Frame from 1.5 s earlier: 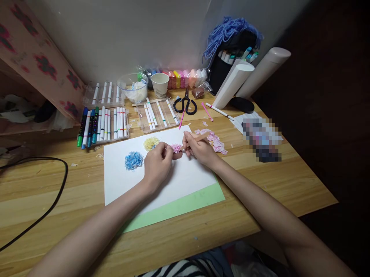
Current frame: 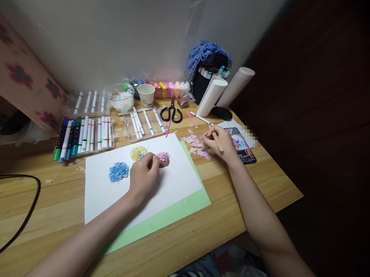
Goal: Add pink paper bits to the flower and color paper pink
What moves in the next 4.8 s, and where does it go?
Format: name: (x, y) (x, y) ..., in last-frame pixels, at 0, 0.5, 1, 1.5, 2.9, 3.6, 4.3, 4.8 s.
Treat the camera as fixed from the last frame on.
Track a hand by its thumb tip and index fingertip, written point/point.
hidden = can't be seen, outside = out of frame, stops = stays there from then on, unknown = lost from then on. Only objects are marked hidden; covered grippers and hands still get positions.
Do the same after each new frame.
wooden craft stick tool: (216, 138) (193, 157) (198, 153) (191, 158) (181, 141) (204, 141) stops
small pink paper bit: (202, 139) (173, 163) (172, 163) (170, 161) (166, 157) hidden hidden hidden
left hand: (156, 157)/(160, 166) (170, 166)/(169, 165) (168, 164)/(166, 166) (167, 161)/(165, 165) (157, 157)/(159, 164) (156, 157)/(159, 163) (156, 157)/(159, 164) (161, 156)/(162, 159)
right hand: (203, 138)/(209, 137) (175, 161)/(183, 158) (184, 145)/(181, 154) (179, 150)/(179, 162) (169, 133)/(173, 150) (192, 142)/(196, 141) (198, 142)/(200, 141) (188, 144)/(198, 143)

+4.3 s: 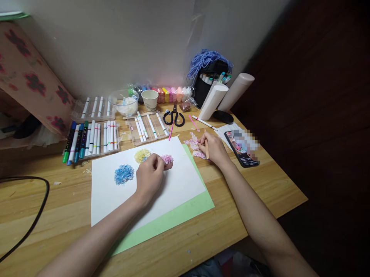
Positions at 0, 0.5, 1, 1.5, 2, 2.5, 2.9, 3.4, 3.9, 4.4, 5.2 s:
wooden craft stick tool: (206, 145) (207, 145) (183, 168) (184, 168) (180, 171) (175, 161) (165, 145) (179, 145) (199, 141) (208, 142) (185, 163)
small pink paper bit: hidden (190, 146) (168, 169) (160, 169) (160, 168) (159, 167) hidden hidden hidden hidden hidden
small pink paper bit: hidden hidden hidden hidden hidden hidden hidden hidden hidden (192, 138) (166, 166)
left hand: (160, 160)/(163, 166) (165, 159)/(166, 162) (165, 173)/(164, 176) (159, 170)/(157, 174) (158, 168)/(157, 171) (152, 165)/(154, 170) (150, 165)/(152, 172) (151, 166)/(156, 172) (160, 169)/(162, 175) (158, 168)/(162, 174) (166, 169)/(165, 172)
right hand: (200, 145)/(203, 144) (191, 147)/(201, 146) (167, 171)/(176, 168) (175, 157)/(169, 163) (167, 164)/(170, 173) (164, 153)/(167, 166) (155, 145)/(159, 160) (168, 134)/(171, 149) (193, 144)/(194, 144) (192, 138)/(202, 139) (164, 167)/(178, 161)

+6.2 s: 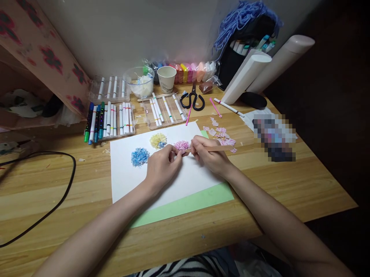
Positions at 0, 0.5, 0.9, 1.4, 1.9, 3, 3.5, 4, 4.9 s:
wooden craft stick tool: (210, 148) (209, 149) (203, 149) (202, 144) (191, 132) (215, 131) (205, 152) (197, 157) (209, 151)
left hand: (180, 153)/(178, 157) (180, 153)/(178, 157) (179, 152)/(177, 157) (174, 149)/(172, 158) (173, 150)/(170, 160) (176, 152)/(172, 162) (184, 153)/(182, 161) (182, 153)/(181, 158) (182, 153)/(180, 157)
right hand: (193, 140)/(196, 156) (194, 139)/(194, 155) (188, 142)/(191, 154) (187, 137)/(189, 150) (178, 126)/(185, 145) (210, 130)/(209, 133) (198, 151)/(198, 155) (194, 156)/(193, 162) (196, 142)/(198, 153)

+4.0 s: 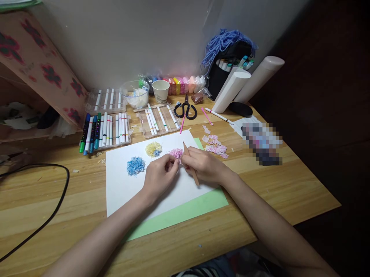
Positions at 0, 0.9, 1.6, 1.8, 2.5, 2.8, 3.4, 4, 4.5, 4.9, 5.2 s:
wooden craft stick tool: (191, 164) (202, 158) (199, 155) (195, 146) (223, 127) (220, 137) (226, 135) (203, 150) (201, 154) (202, 155) (204, 157)
small pink paper bit: hidden hidden hidden hidden hidden hidden (212, 135) (184, 158) (180, 161) stops
left hand: (177, 161)/(176, 166) (177, 160)/(175, 165) (171, 157)/(170, 167) (170, 156)/(169, 166) (168, 157)/(167, 167) (167, 156)/(166, 167) (168, 155)/(167, 166) (181, 163)/(180, 164) stops
right hand: (188, 163)/(187, 169) (189, 150)/(191, 160) (186, 147)/(189, 158) (184, 138)/(186, 150) (206, 122)/(202, 128) (209, 138)/(209, 138) (216, 134)/(217, 134) (185, 156)/(189, 154) (183, 166)/(192, 158) (182, 163)/(193, 157) (183, 163)/(196, 160)

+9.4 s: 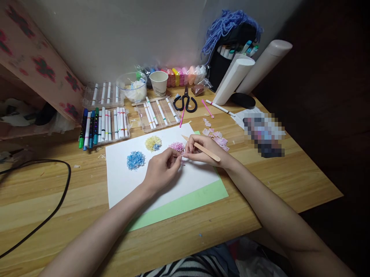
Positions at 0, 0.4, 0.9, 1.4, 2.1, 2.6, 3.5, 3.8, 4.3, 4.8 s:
wooden craft stick tool: (201, 148) (200, 148) (200, 148) (199, 147) (204, 142) (204, 146) (199, 144) (193, 140) (209, 141) (217, 142)
small pink paper bit: (183, 158) (182, 157) (183, 156) (183, 155) (181, 153) (182, 153) (181, 151) hidden hidden hidden
left hand: (180, 158)/(179, 160) (180, 157)/(178, 157) (181, 156)/(180, 158) (179, 155)/(178, 157) (178, 155)/(178, 157) (178, 154)/(177, 158) (170, 149)/(172, 154) (169, 149)/(171, 154) (170, 152)/(171, 157) (178, 162)/(176, 161)
right hand: (184, 159)/(193, 153) (185, 156)/(191, 152) (184, 156)/(191, 152) (184, 155)/(191, 152) (193, 134)/(189, 143) (194, 138)/(191, 152) (191, 133)/(189, 147) (181, 132)/(183, 147) (198, 135)/(189, 137) (207, 135)/(200, 139)

